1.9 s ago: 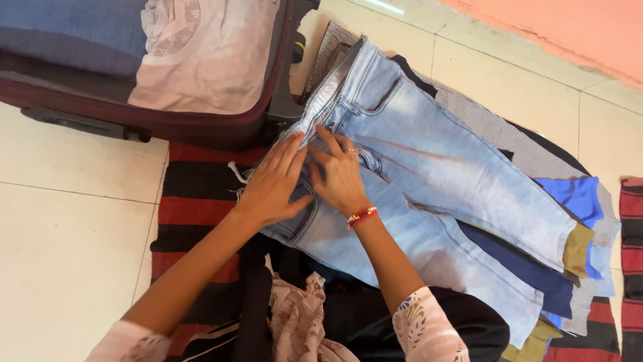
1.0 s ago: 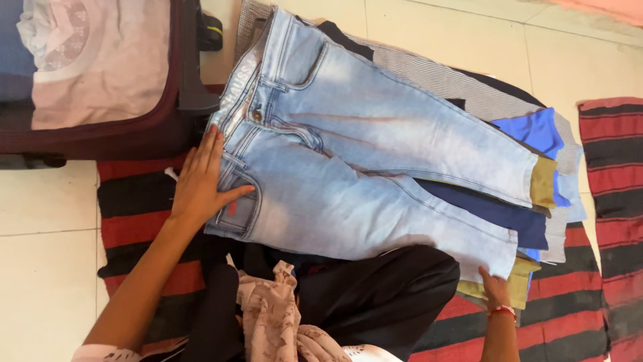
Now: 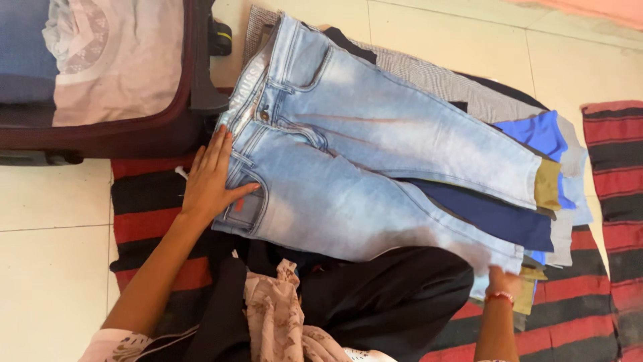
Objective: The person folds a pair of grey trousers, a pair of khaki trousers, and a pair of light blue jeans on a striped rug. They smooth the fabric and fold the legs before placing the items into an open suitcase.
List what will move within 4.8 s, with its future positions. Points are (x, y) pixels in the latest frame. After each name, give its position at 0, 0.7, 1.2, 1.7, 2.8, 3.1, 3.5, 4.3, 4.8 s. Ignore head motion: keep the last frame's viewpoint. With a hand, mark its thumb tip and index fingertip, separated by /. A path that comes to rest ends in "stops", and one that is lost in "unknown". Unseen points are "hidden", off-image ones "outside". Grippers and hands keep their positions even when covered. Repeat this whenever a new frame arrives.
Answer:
light blue jeans: (362, 164) (349, 158) (347, 145) (339, 137) (337, 144) (338, 154) (341, 156) (347, 164) (352, 158)
left hand: (258, 189)/(227, 132) (250, 178)/(227, 167) (220, 153)/(210, 162) (209, 166)/(201, 174) (196, 174)/(189, 185) (199, 177)/(192, 187) (202, 176)/(192, 188) (200, 177)/(190, 190) (269, 59)/(261, 51)
right hand: (486, 257)/(494, 266) (264, 100)/(286, 105) (254, 73)/(269, 83) (297, 29)/(306, 20) (299, 180)/(305, 156) (264, 255)/(279, 212) (293, 254)/(293, 252) (387, 182)/(383, 178) (336, 91)/(333, 74)

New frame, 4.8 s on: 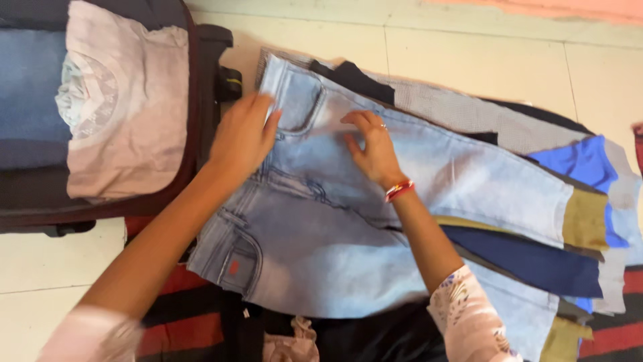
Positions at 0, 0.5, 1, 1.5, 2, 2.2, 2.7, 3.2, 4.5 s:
light blue jeans: (370, 213) (380, 203) (379, 197) (359, 197) (365, 195) (368, 196) (360, 198) stops
left hand: (275, 117)/(267, 110) (294, 82)/(279, 58) (271, 62)/(265, 53) (363, 175)/(359, 137) (357, 197)/(365, 158) (354, 198)/(366, 160) (352, 137)/(346, 114) (335, 129)/(349, 106) (367, 129)/(375, 111)
right hand: (348, 142)/(344, 125) (336, 185)/(322, 171) (327, 186)/(321, 160) (513, 209)/(543, 212) (588, 214)/(604, 221) (610, 212)/(624, 215) (556, 209)/(573, 204) (489, 181)/(500, 165) (362, 179)/(361, 160)

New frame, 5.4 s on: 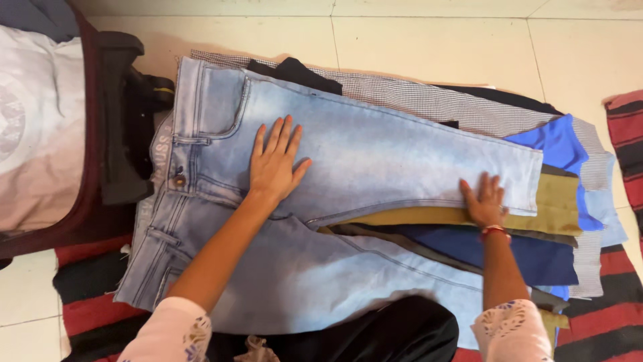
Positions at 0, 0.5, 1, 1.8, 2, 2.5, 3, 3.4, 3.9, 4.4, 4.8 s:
left hand: (309, 160)/(298, 126) (305, 159)/(295, 126) (248, 204)/(244, 175) (198, 280)/(194, 244) (185, 297)/(178, 265) (137, 247)/(134, 237) (158, 320)/(140, 317) (184, 330)/(180, 318) (190, 306)/(193, 294) (197, 319)/(195, 305) (172, 341)/(171, 333)
right hand: (460, 186)/(485, 172) (467, 177)/(495, 168) (474, 305)/(505, 289) (471, 293)/(502, 288) (470, 284)/(501, 280) (341, 265)/(342, 241) (160, 271)/(148, 249) (165, 271)/(148, 250) stops

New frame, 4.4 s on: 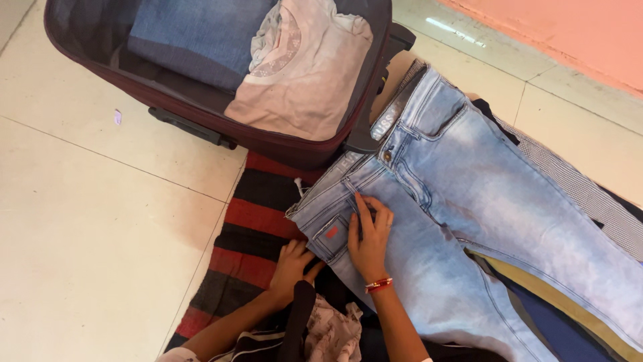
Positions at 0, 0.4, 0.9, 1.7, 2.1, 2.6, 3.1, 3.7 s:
left hand: (322, 264)/(322, 253) (304, 268)/(307, 262) (328, 185)/(329, 179) (239, 52)/(205, 57) (278, 84)/(254, 64) (265, 109)/(266, 85) (240, 87)/(240, 82) (392, 184)/(405, 167)
right hand: (354, 215)/(357, 194) (355, 214)/(358, 193) (349, 193)/(355, 186) (273, 131)/(288, 129) (269, 135)/(283, 131) (271, 136)/(282, 131) (285, 154)/(282, 123) (377, 205)/(384, 187)

